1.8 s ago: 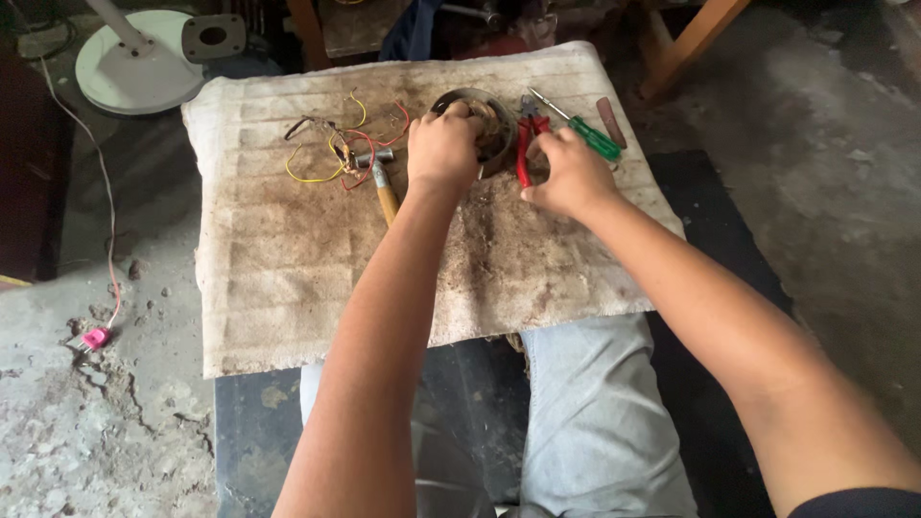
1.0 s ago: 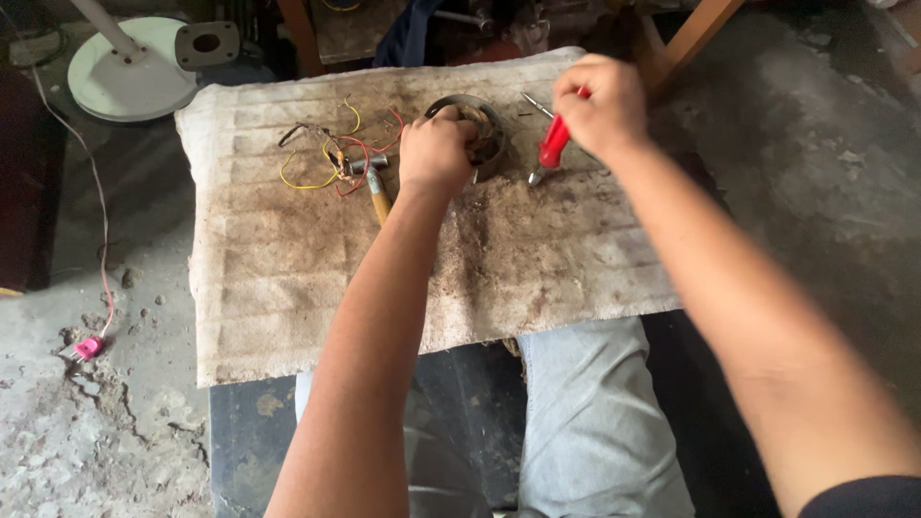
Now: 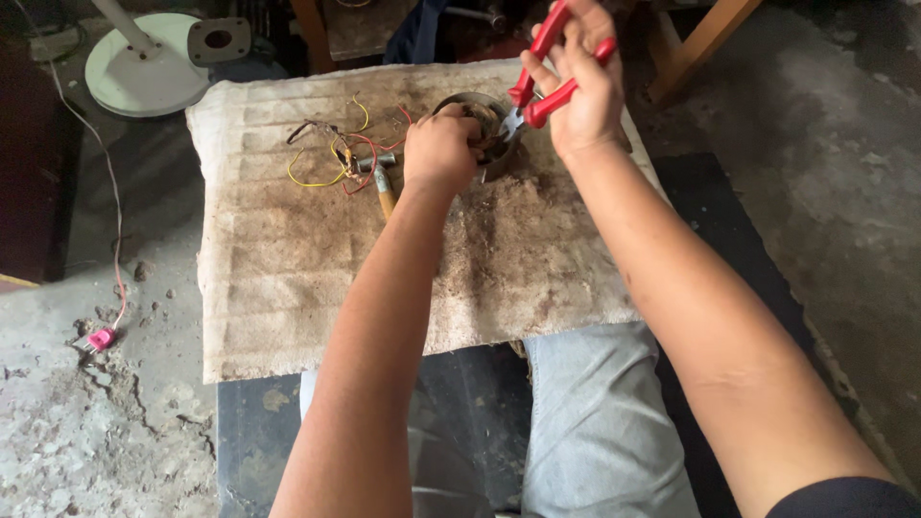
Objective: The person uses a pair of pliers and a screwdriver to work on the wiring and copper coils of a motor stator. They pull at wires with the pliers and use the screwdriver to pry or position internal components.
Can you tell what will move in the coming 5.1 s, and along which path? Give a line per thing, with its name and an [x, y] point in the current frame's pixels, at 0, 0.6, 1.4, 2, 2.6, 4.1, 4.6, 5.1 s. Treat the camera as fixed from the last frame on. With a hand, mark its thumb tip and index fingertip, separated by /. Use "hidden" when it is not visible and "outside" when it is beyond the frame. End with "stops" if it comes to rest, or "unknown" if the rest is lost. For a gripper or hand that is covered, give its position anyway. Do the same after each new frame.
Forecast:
red-handled pliers: [537, 92] [507, 92] [494, 94] [498, 93] [493, 96] [540, 122] [549, 130] [551, 127]
left hand: [475, 151]/[478, 139] [473, 152]/[475, 141] [474, 157]/[460, 106] [478, 163]/[451, 102] [478, 161]/[451, 103] [479, 158]/[450, 107] [468, 163]/[477, 96] [480, 145]/[487, 134]
right hand: [571, 34]/[572, 6] [520, 34]/outside [489, 22]/[483, 12] [490, 31]/[489, 13] [481, 34]/[491, 28] [580, 84]/[586, 83] [589, 105]/[591, 107] [602, 97]/[585, 104]

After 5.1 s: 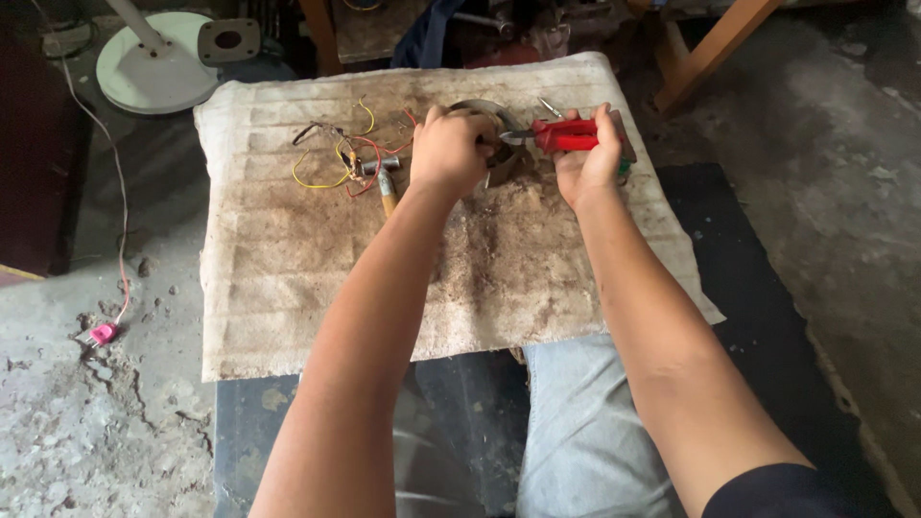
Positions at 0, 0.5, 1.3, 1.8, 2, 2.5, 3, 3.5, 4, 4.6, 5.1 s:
red-handled pliers: [555, 135] [554, 137] [552, 133] [515, 114] [510, 110] [507, 110] [502, 107] [496, 94] [505, 100] [501, 104] [502, 109]
left hand: [484, 153]/[492, 142] [481, 153]/[492, 137] [489, 178]/[451, 128] stops
right hand: [608, 107]/[591, 113] [601, 113]/[595, 111] [595, 119]/[598, 98] [531, 102]/[552, 15] [517, 91]/[528, 15] [501, 83]/[505, 37] [497, 51]/[502, 5] [482, 32]/[479, 3] [508, 33]/[502, 19] [504, 9]/[496, 18] [498, 38]/[507, 41]

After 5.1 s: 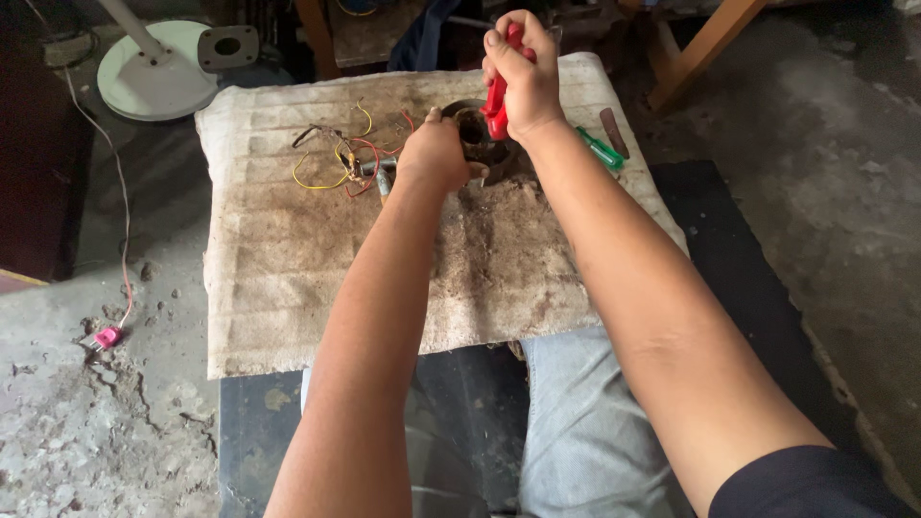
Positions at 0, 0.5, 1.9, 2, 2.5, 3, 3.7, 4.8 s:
red-handled pliers: [497, 107] [500, 103] [493, 101] [495, 101] [498, 107] [528, 114] [543, 144] [530, 144]
right hand: [491, 37]/[500, 40] [492, 38]/[495, 25] outside/[486, 31] outside/[491, 37] outside/[507, 41] [593, 15]/[575, 51] [601, 114]/[600, 120] [571, 131]/[586, 112]

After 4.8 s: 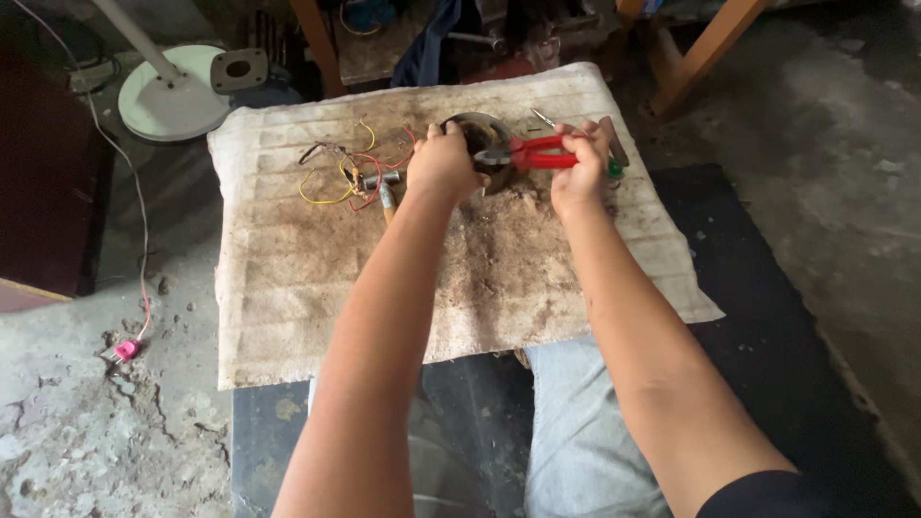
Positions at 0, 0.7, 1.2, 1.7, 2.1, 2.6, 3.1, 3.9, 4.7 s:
red-handled pliers: [531, 154] [530, 114] [508, 109] [501, 126] [504, 131] [493, 121] stops
right hand: [571, 140]/[585, 121] [572, 93]/[591, 18] [528, 85]/[521, 2] [504, 105]/[515, 26] [508, 100]/[514, 54] [493, 40]/[495, 52] [492, 42]/[493, 43] [506, 38]/[492, 28] outside/[492, 50]

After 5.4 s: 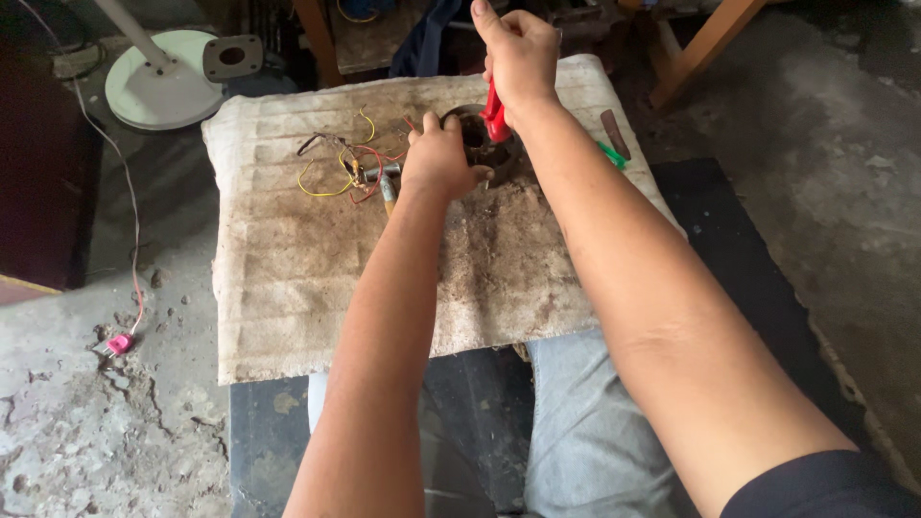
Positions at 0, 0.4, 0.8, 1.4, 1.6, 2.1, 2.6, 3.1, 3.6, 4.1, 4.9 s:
red-handled pliers: [495, 114] [496, 111] [493, 103] [531, 90] [553, 117] [538, 141] [543, 149] [526, 151] [525, 153] [525, 171] [523, 162]
right hand: [478, 3]/[495, 47] [489, 54]/[491, 28] [487, 46]/[485, 5] [572, 43]/outside [595, 85]/[608, 59] [562, 129]/[570, 114] [534, 128]/[544, 126] [519, 134]/[534, 132] [510, 129]/[538, 127] [520, 149]/[543, 162] [518, 155]/[521, 167]

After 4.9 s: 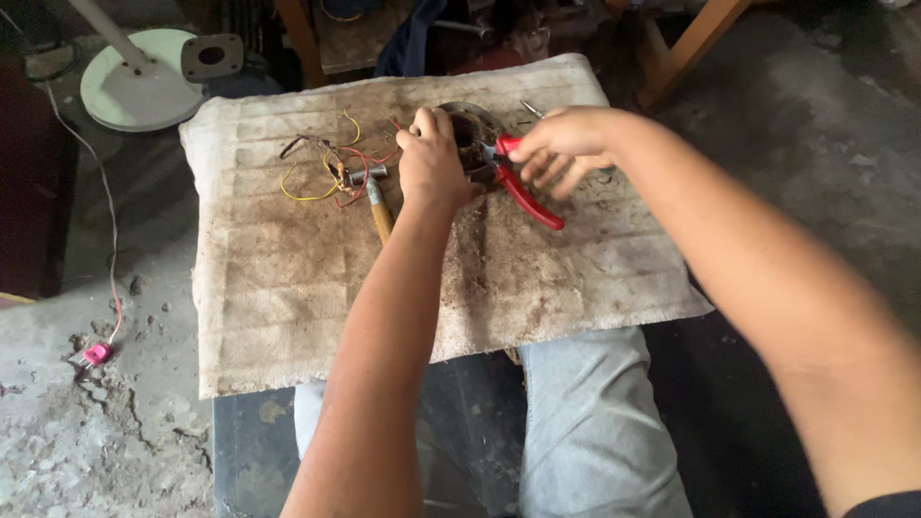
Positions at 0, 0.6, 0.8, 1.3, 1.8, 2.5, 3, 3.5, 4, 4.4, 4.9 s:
red-handled pliers: [515, 164] [506, 183] [507, 188] [516, 179] [522, 163] [527, 159] [535, 156] [532, 165] [513, 165] [522, 154] [531, 160]
round metal motor stator: [466, 142] [461, 143] [460, 142] [447, 140] [445, 146] [448, 148] stops
left hand: [479, 194]/[438, 116] [478, 200]/[426, 117] [479, 200]/[426, 118] [471, 190]/[408, 96] [431, 96]/[413, 102] [451, 107]/[415, 119] [460, 104]/[424, 112] [455, 106]/[420, 115] [455, 108]/[420, 121] [455, 104]/[421, 118] [466, 106]/[428, 117]
right hand: [510, 157]/[514, 170] [527, 213]/[502, 191] [528, 230]/[510, 207] [550, 210]/[514, 174] [543, 192]/[545, 180] [524, 197]/[557, 163] [565, 173]/[560, 153] [570, 179]/[535, 179] [549, 188]/[541, 181] [525, 179]/[561, 161] [551, 184]/[557, 163]

